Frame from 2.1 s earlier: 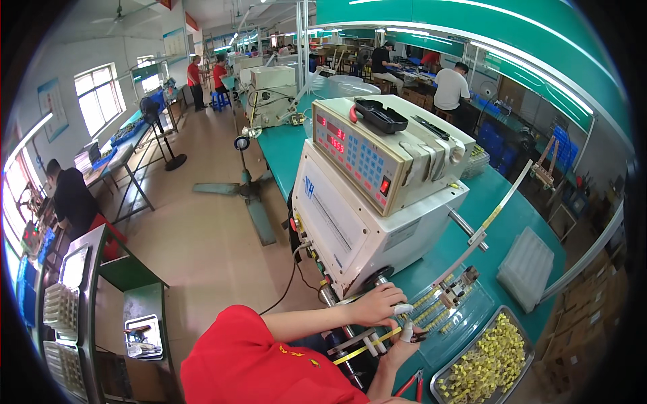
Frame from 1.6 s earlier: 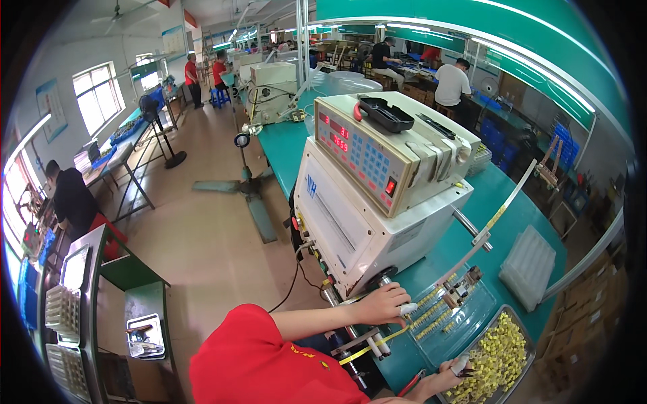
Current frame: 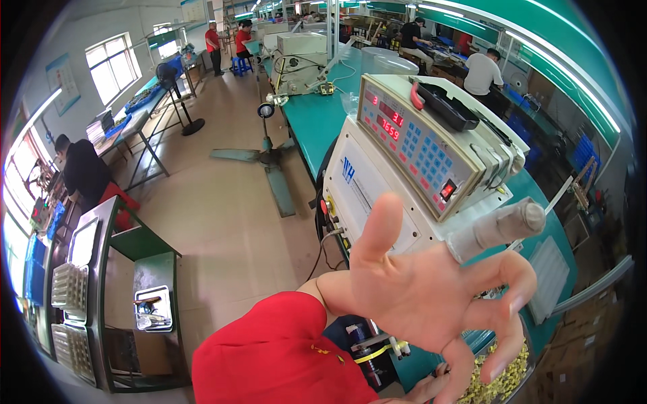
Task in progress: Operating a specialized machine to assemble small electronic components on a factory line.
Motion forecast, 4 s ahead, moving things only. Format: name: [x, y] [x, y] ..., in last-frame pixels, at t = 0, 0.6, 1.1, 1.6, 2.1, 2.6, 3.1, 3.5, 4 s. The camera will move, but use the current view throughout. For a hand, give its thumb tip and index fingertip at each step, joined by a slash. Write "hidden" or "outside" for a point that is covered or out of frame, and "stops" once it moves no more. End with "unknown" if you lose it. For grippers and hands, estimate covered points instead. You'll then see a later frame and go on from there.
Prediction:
left hand: [379, 179]/[535, 202] [366, 179]/[535, 193] [359, 185]/[529, 208] [344, 198]/[519, 204] [359, 192]/[534, 229] [359, 192]/[523, 227] [375, 180]/[527, 197] [370, 184]/[513, 210] [272, 398]/outside

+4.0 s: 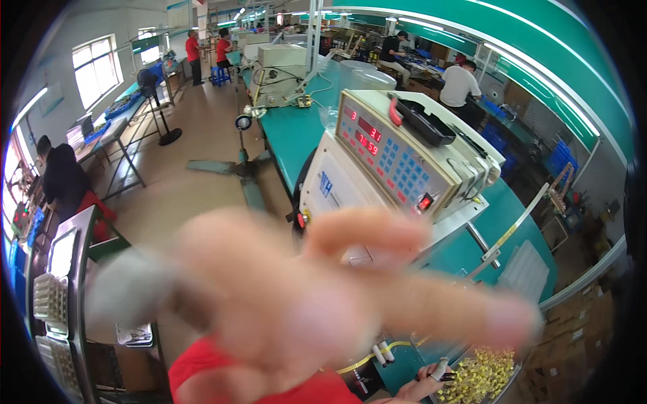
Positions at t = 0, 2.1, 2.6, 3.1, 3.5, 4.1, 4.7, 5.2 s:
small black thread snips: [446, 377] [436, 369] [412, 357] [411, 357] [403, 355] [398, 355] [407, 358] [406, 358]
small yellow bobbin: hidden hidden [406, 338] [404, 340] [399, 339] [393, 338] [390, 321] [388, 317]
left hand: outside [248, 341]/[254, 335] [392, 334]/[400, 313] [391, 340]/[400, 318] [392, 339]/[401, 320] [389, 338]/[398, 320] [387, 317]/[392, 313] [384, 311]/[393, 305]
right hand: [444, 359]/[442, 358] [435, 353]/[430, 357] [401, 342]/[405, 342] [402, 341]/[403, 340] [392, 341]/[398, 337] [385, 340]/[393, 336] [402, 342]/[399, 337] [401, 344]/[400, 340]

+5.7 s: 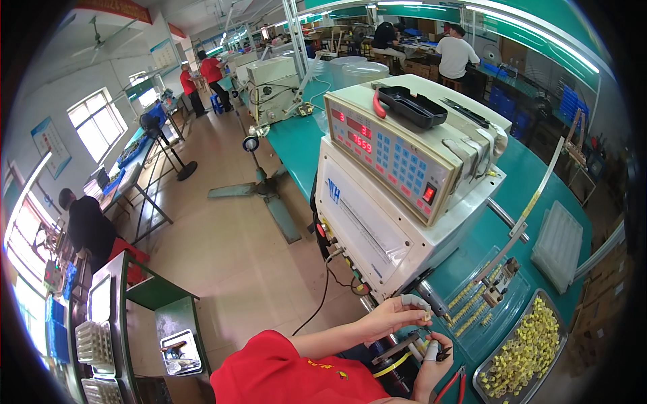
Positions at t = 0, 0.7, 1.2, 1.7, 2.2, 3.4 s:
small black thread snips: [444, 353] [443, 352] [443, 353] [443, 353] [439, 358] [452, 367]
small yellow bobbin: [427, 316] [426, 314] [420, 306] [423, 313] [420, 307] [448, 346]
left hand: [419, 313]/[428, 308] [418, 315]/[427, 305] [413, 308]/[422, 300] [416, 314]/[423, 306] [410, 306]/[422, 297] [423, 342]/[438, 324]
right hand: [432, 341]/[432, 334] [432, 340]/[431, 334] [433, 342]/[433, 336] [433, 342]/[433, 336] [432, 345]/[432, 338] [447, 351]/[454, 344]

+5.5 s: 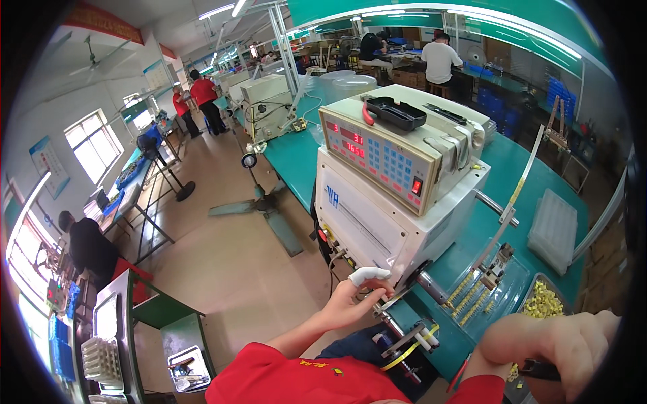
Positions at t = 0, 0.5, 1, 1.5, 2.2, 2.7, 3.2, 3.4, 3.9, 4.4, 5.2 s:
left hand: [380, 292]/[388, 273] [373, 288]/[379, 268] [377, 297]/[384, 277] [338, 326]/[313, 269] outside/[108, 402] unknown

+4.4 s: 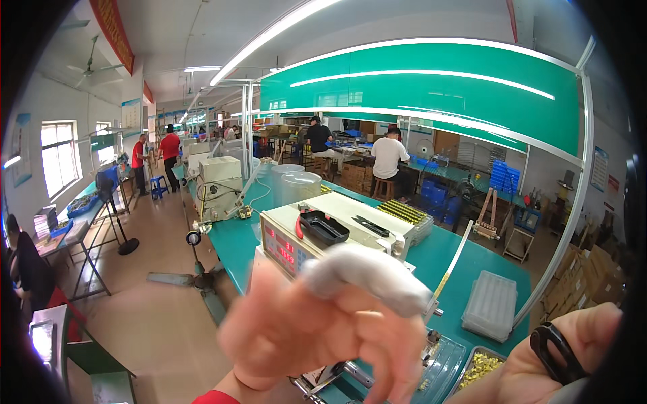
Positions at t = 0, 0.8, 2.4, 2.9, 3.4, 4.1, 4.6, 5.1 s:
small black thread snips: hidden hidden hidden hidden [418, 396] outside outside outside
small yellow bobbin: hidden hidden hidden [414, 390] [420, 391] outside [379, 397] [380, 392]
left hand: [309, 293]/[421, 320] outside unknown

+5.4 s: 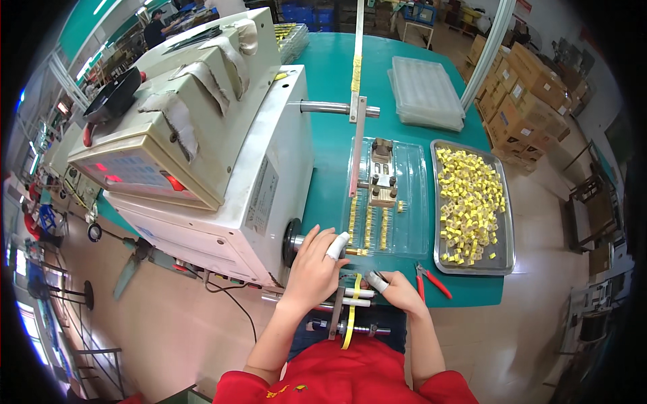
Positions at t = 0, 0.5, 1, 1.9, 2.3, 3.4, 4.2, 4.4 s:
small black thread snips: [380, 277] [377, 280] [376, 275] [380, 276] [396, 266] [400, 257] [412, 249] [413, 250]
left hand: [344, 259]/[346, 236] [340, 262]/[345, 244] [334, 272]/[349, 250] [340, 256]/[354, 247] [346, 271]/[349, 252] [340, 269]/[359, 252] [361, 260]/[370, 244] [361, 261]/[373, 245]
right hand: [363, 277]/[361, 282] [356, 272]/[361, 272] [359, 268]/[358, 268] [366, 271]/[368, 265] [382, 259]/[382, 246] [388, 251]/[384, 242] [398, 246]/[397, 239] [398, 247]/[396, 241]

